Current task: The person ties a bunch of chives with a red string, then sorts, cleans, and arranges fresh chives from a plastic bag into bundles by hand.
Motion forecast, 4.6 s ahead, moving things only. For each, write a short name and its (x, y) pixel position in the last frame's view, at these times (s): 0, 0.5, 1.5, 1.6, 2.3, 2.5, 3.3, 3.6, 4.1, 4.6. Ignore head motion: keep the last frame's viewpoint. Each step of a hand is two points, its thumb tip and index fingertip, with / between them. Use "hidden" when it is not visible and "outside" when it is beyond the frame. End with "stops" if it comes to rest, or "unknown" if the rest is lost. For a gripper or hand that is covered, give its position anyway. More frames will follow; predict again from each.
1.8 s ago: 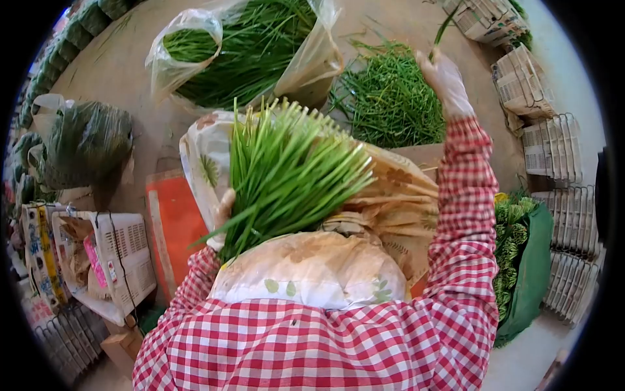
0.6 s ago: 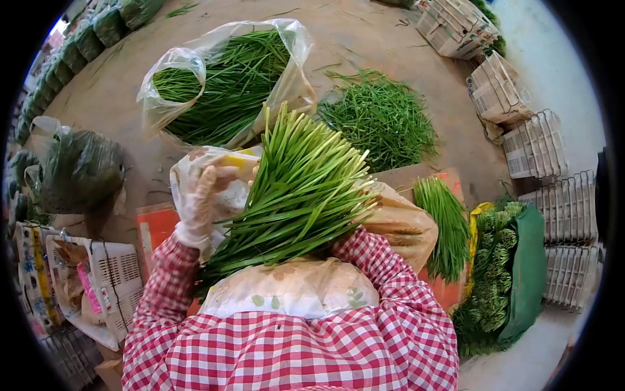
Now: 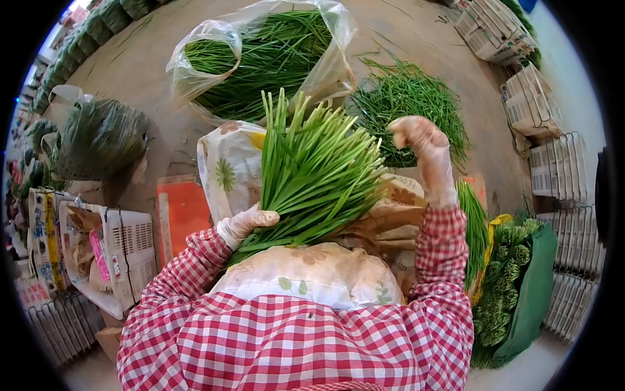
left hand: (275, 219)/(293, 197) (288, 226)/(299, 207) (286, 201)/(303, 201) (287, 202)/(302, 198) (278, 192)/(301, 191) (283, 198)/(305, 209) (274, 194)/(298, 195) (276, 192)/(301, 194) (281, 195)/(302, 195) (271, 190)/(295, 189)
right hand: (404, 132)/(391, 128) (293, 253)/(287, 246) (415, 70)/(417, 61) (385, 91)/(388, 75) (346, 266)/(334, 257) (260, 277)/(271, 283) (379, 97)/(376, 101) (363, 125)/(365, 120) (339, 144)/(343, 133) (336, 134)/(342, 130)

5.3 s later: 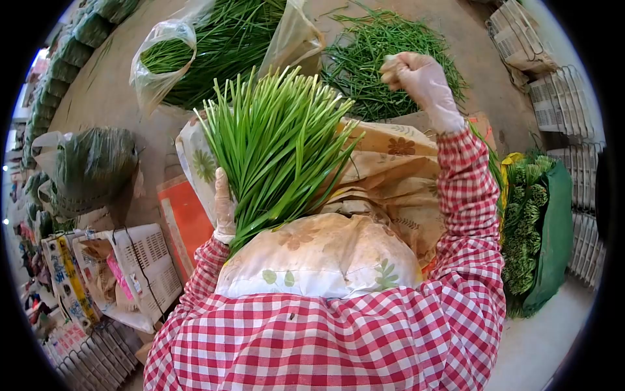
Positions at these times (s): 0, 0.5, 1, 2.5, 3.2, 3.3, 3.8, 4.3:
bunch of green chives: (271, 156) (272, 150) (268, 158) (263, 156) (251, 143) (251, 146) hidden hidden
left hand: (221, 170)/(247, 157) (212, 172)/(236, 155) (210, 172)/(224, 154) (208, 171)/(225, 150) (230, 165)/(247, 150) (216, 171)/(245, 153) unknown
right hand: (386, 63)/(386, 62) (379, 93)/(375, 96) (386, 187)/(377, 186) (414, 94)/(415, 98) (298, 158)/(278, 170) (308, 156)/(286, 172) (383, 113)/(374, 112) (353, 148)/(349, 111)

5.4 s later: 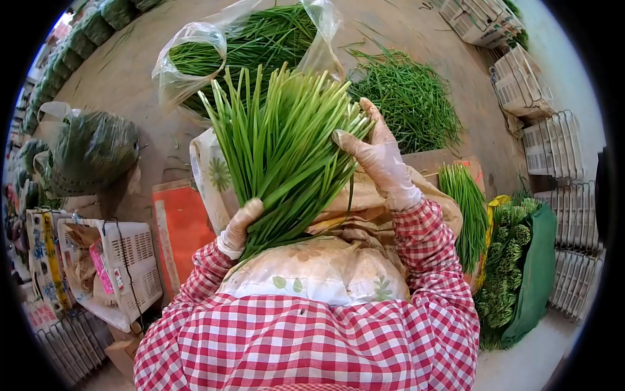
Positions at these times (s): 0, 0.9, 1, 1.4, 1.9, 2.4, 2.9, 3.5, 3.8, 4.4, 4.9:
bunch of green chives: (283, 156) (331, 124) (348, 114) (415, 130) (361, 162) (310, 173) (297, 173) (317, 187) (249, 63) hidden (503, 227)
left hand: (254, 202)/(275, 191) (318, 170)/(290, 111) (343, 173)/(319, 112) (314, 205)/(354, 168) (273, 134)/(312, 115) (229, 129)/(275, 107) (247, 121)/(303, 104) (257, 114)/(296, 100) (167, 22)/(210, 4) outside (510, 190)/(514, 192)
right hand: (344, 130)/(365, 98) (309, 160)/(295, 140) (337, 140)/(319, 129) (429, 117)/(401, 116) (373, 193)/(354, 184) (338, 166)/(327, 141) (326, 134)/(333, 122) (290, 189)/(316, 135) (221, 117)/(300, 10) (532, 108)/(566, 78) (493, 234)/(515, 212)

